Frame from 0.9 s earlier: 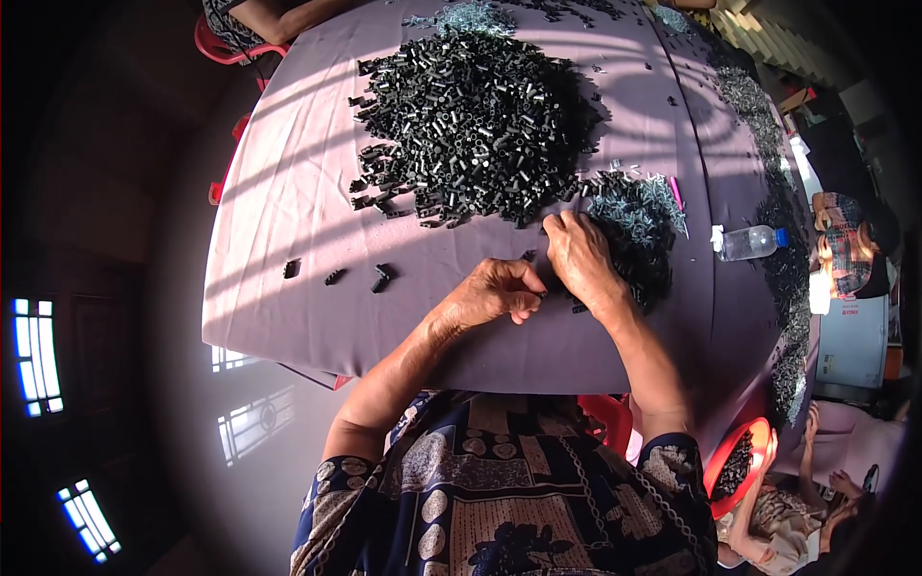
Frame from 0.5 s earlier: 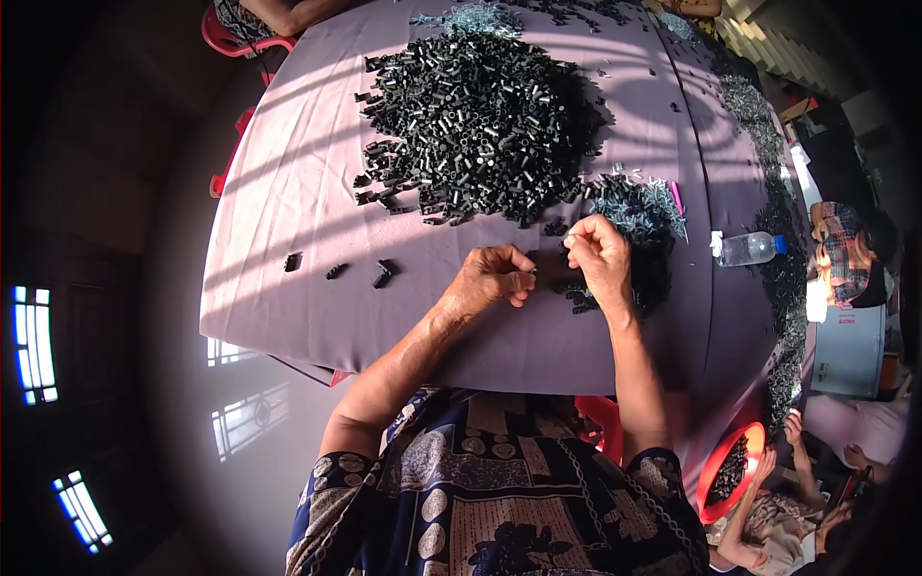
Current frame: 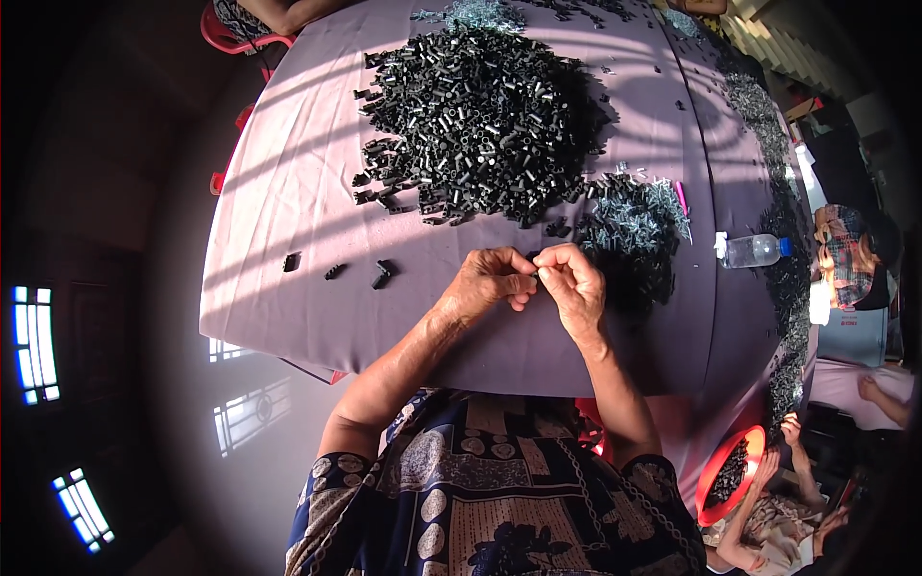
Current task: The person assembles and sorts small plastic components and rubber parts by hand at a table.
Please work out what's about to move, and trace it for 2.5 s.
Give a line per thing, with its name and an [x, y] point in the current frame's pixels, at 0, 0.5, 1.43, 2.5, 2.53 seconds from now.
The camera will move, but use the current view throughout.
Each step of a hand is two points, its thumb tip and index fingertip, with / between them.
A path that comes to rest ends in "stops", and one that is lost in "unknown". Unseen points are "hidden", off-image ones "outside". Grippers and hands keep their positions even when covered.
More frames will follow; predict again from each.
tiny pale blue insert: [537, 269] [536, 282] [528, 286] hidden hidden
right hand: [554, 279]/[554, 276] [554, 300]/[552, 290] [547, 307]/[546, 294] [590, 243]/[585, 238] [593, 242]/[588, 238]

